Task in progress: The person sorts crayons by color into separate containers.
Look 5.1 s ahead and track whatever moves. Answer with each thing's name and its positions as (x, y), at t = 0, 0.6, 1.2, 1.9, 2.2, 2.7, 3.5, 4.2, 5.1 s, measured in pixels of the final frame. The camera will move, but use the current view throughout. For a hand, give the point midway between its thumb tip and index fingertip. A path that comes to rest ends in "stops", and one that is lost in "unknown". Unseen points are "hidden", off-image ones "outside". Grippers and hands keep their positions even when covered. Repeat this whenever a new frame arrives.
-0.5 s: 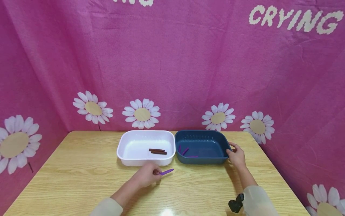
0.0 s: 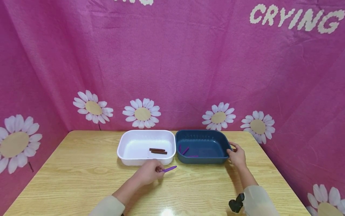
purple crayon: (169, 169) (175, 165) (178, 159) (182, 156) (184, 154) (185, 151) (190, 147) (192, 146) hidden
left hand: (167, 170) (172, 165) (176, 161) (180, 157) (182, 156) (183, 153) (187, 149) stops

